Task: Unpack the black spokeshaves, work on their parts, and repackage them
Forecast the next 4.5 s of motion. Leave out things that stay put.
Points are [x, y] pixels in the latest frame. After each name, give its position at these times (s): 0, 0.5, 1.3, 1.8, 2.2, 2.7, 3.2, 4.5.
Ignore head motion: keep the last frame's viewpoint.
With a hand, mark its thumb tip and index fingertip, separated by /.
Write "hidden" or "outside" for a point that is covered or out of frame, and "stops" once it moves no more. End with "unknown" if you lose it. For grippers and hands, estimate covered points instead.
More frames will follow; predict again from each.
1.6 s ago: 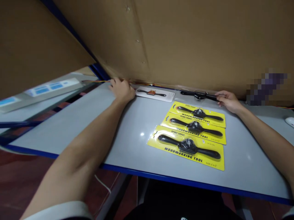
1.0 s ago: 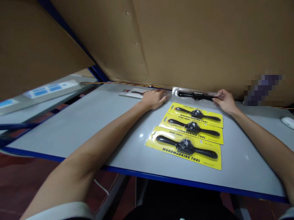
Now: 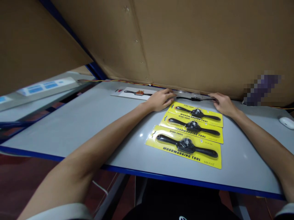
yellow and white backing card: [195, 114] [195, 114] [195, 114] [195, 114] [195, 114] [195, 114] [195, 113] [197, 108]
clear plastic blister cover: [195, 96] [197, 98] [250, 123] [260, 120] stops
left hand: [173, 100]/[176, 97] [172, 100]/[176, 97] [172, 99]/[174, 96] [172, 99]/[174, 97] [172, 100]/[174, 99] [172, 100]/[174, 101] [172, 100]/[174, 102] [178, 98]/[171, 103]
right hand: [214, 103]/[207, 98] [210, 104]/[209, 99] [264, 126]/[257, 114] [225, 115]/[226, 117] [226, 114]/[224, 110] [221, 119]/[218, 120] [215, 121]/[209, 117] [222, 112]/[218, 111]

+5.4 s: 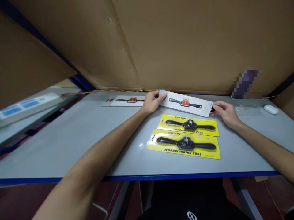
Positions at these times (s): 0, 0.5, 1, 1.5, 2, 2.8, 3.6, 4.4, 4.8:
yellow and white backing card: [186, 103] [146, 99] [134, 101] [129, 101] stops
clear plastic blister cover: hidden [191, 108] [192, 109] [191, 106] [192, 110] [240, 103] [238, 108] stops
left hand: [166, 95]/[161, 100] [121, 85]/[118, 90] [103, 88]/[105, 84] [146, 96]/[146, 93] [140, 92]/[140, 96] [141, 96]/[141, 96] [173, 104]/[174, 103] [176, 105]/[177, 105] [175, 104]/[180, 104]
right hand: [211, 106]/[211, 107] [210, 108]/[210, 108] [211, 109]/[212, 109] [215, 112]/[207, 111] [210, 119]/[204, 111] [259, 105]/[254, 102] [245, 108]/[240, 100] [211, 121]/[207, 118] [206, 131]/[201, 127]

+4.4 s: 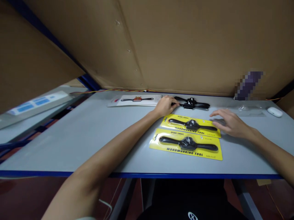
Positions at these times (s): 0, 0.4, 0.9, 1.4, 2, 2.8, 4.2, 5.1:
yellow and white backing card: [190, 126] [190, 126] [191, 123] [191, 123] [192, 123] [192, 120] stops
black spokeshave: [192, 125] [192, 125] [194, 123] [193, 123] [194, 123] [196, 120] [197, 117] hidden
clear plastic blister cover: [192, 125] [192, 125] [194, 123] [193, 123] [194, 123] [195, 120] [197, 117] hidden
left hand: [179, 105]/[180, 105] [178, 104]/[183, 104] [180, 104]/[180, 104] [182, 105]/[180, 104] [183, 104]/[181, 103] [165, 113]/[165, 116] [168, 114]/[166, 117] [172, 116]/[159, 118]
right hand: [213, 122]/[210, 118] [208, 131]/[203, 127] [209, 128]/[204, 125] [207, 128]/[202, 124] [207, 128]/[202, 125] [211, 121]/[207, 120] [211, 126]/[205, 118] [210, 121]/[209, 120]

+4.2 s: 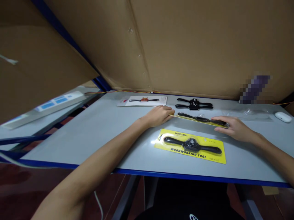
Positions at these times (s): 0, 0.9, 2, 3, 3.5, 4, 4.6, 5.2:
yellow and white backing card: [199, 120] [198, 121] [164, 110] [142, 101] stops
black spokeshave: [201, 119] hidden [199, 118] [200, 117] [197, 117] [196, 120] [197, 120] [194, 114]
clear plastic blister cover: [201, 119] hidden [201, 121] [198, 119] [197, 115] [197, 117] [247, 97] [246, 112]
left hand: [173, 116]/[171, 118] [177, 117]/[163, 119] [144, 94]/[143, 98] [121, 93]/[121, 93] [150, 98]/[147, 102] [167, 109]/[160, 115] [182, 122]/[187, 118] [184, 129]/[189, 116]
right hand: [214, 128]/[209, 120] [214, 124]/[213, 123] [214, 123]/[209, 120] [214, 123]/[209, 120] [220, 123]/[210, 123] [216, 126]/[208, 121] [272, 104]/[263, 102] [264, 118]/[261, 112]

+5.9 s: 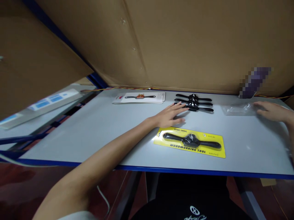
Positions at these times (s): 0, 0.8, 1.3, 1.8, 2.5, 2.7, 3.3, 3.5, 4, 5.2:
yellow and white backing card: [189, 142] [189, 142] [194, 129] [206, 120] [198, 117] [197, 119] [196, 118] [196, 117] [195, 117] [191, 115]
black spokeshave: [191, 141] [190, 141] [196, 128] [206, 118] hidden hidden hidden hidden hidden hidden
clear plastic blister cover: [190, 141] [189, 141] [195, 128] [206, 118] hidden hidden hidden hidden hidden hidden
left hand: [185, 121]/[189, 110] [182, 119]/[186, 115] [177, 111]/[180, 115] [182, 120]/[184, 110] [180, 113]/[178, 108] [179, 115]/[179, 109] [178, 114]/[178, 107] [175, 108]/[175, 105] [169, 105]/[167, 105] [168, 104]/[161, 107]
right hand: [256, 111]/[251, 107] [207, 153]/[200, 137] [212, 128]/[208, 129] [218, 120]/[213, 117] [217, 120]/[210, 113] [215, 122]/[209, 117] [212, 123]/[209, 118] stops

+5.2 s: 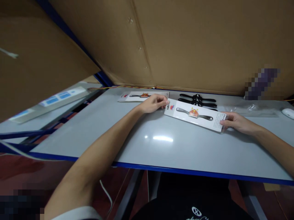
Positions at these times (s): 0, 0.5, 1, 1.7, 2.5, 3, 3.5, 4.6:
yellow and white backing card: [195, 115] [195, 115] [195, 115] [194, 114] [158, 100] [141, 94] [141, 93] [143, 97]
left hand: [172, 104]/[165, 107] [172, 104]/[164, 107] [173, 110]/[165, 107] [169, 108]/[165, 106] [136, 94]/[134, 91] [116, 86]/[112, 86] [124, 91]/[124, 90] [159, 101]/[158, 91]
right hand: [217, 124]/[211, 120] [217, 124]/[214, 124] [217, 124]/[213, 122] [217, 124]/[211, 121] [219, 120]/[212, 113] stops

